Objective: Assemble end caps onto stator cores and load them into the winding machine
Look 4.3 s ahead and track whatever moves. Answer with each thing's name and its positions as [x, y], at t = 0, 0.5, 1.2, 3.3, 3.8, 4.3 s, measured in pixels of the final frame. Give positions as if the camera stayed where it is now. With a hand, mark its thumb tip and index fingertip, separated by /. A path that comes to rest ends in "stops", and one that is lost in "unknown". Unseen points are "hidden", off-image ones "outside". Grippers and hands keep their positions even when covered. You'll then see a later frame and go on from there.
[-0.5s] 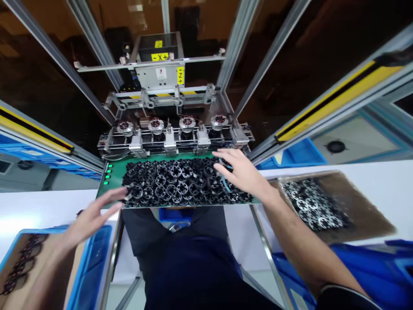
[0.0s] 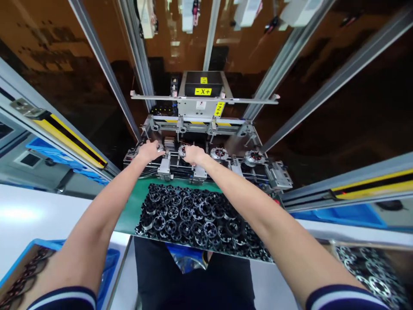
copper-wound stator: [155, 148] [155, 150] [116, 221] [120, 222] stops
copper-wound stator: [185, 152] [182, 152] [124, 222] [128, 221] stops
copper-wound stator: [219, 152] [219, 152] [219, 152] [199, 153] [126, 206] [122, 215]
copper-wound stator: [254, 157] [254, 157] [254, 157] hidden [253, 161] [216, 156]
left hand: [163, 152]/[156, 146] [162, 147]/[159, 142] [119, 229]/[118, 223] [203, 165]/[196, 165] [135, 211]/[127, 213] [128, 213]/[126, 213]
right hand: [181, 161]/[185, 156] [175, 166]/[179, 161] [121, 233]/[123, 222] unknown

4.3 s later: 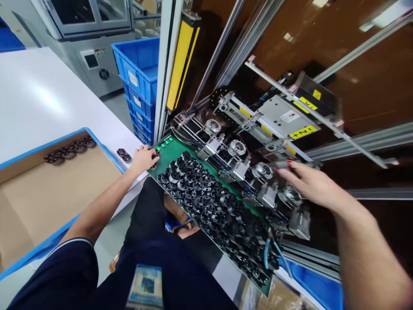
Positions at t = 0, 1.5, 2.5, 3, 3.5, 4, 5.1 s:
copper-wound stator: [284, 165] [169, 155] stops
steel stator core with black end caps: hidden [242, 224] [237, 132] [220, 138] [246, 176] [289, 228] [242, 158]
steel stator core with black end caps: hidden [258, 246] [264, 170] [252, 166] [282, 209] [325, 256] [274, 191]
left hand: [159, 157]/[155, 155] [242, 232]/[246, 228] [246, 148]/[237, 127] [229, 149]/[220, 134] [256, 178]/[239, 165] [324, 248]/[288, 217] [252, 170]/[241, 153]
right hand: [277, 169]/[273, 172] [253, 243]/[254, 238] [252, 173]/[261, 163] [242, 164]/[250, 163] [296, 215]/[277, 196] [338, 280]/[307, 225] [280, 191]/[270, 181]

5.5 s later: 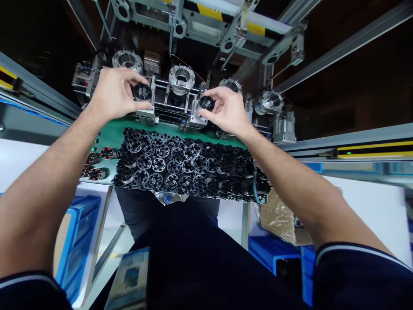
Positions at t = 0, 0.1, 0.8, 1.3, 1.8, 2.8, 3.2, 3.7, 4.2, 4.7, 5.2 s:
steel stator core with black end caps: [143, 92] [142, 87] [120, 213] [65, 231] [53, 265] [125, 63] [128, 67] [124, 59] stops
steel stator core with black end caps: [207, 103] [209, 96] [200, 66] [180, 73] stops
steel stator core with black end caps: hidden hidden hidden hidden hidden hidden hidden hidden [190, 167] [208, 130] [201, 107]
steel stator core with black end caps: hidden hidden hidden hidden hidden hidden hidden hidden [214, 164] [278, 126] [255, 116]
left hand: [156, 106]/[145, 86] [154, 106]/[143, 85] [130, 215]/[122, 194] [73, 228]/[68, 212] [52, 261]/[90, 214] [130, 218]/[141, 224] [133, 211]/[148, 215] [133, 212]/[147, 214] [194, 176]/[196, 167] [214, 141]/[204, 116] [210, 117]/[200, 101]
right hand: [195, 111]/[202, 95] [195, 109]/[202, 93] [185, 75]/[197, 53] [177, 85]/[177, 68] [158, 112]/[167, 71] [122, 75]/[123, 52] [128, 75]/[130, 59] [141, 111]/[143, 79] [206, 171]/[205, 157] [261, 137]/[271, 116] [246, 125]/[254, 112]

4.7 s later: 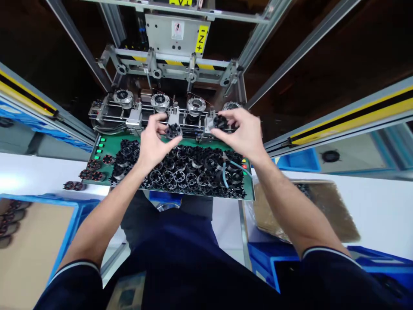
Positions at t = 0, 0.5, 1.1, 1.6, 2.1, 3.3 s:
steel stator core with black end caps: [173, 131] [173, 118] [193, 157] [181, 181] [182, 159] [179, 133]
steel stator core with black end caps: [221, 123] [216, 121] [233, 160] [225, 192] [219, 164] [236, 104]
left hand: [179, 137]/[169, 122] [180, 124]/[173, 115] [195, 164]/[177, 153] [189, 195]/[194, 168] [189, 158]/[191, 149] [183, 140]/[179, 128]
right hand: [210, 132]/[215, 117] [210, 128]/[216, 118] [240, 168]/[234, 151] [224, 224]/[218, 171] [217, 177]/[215, 148] [232, 106]/[237, 96]

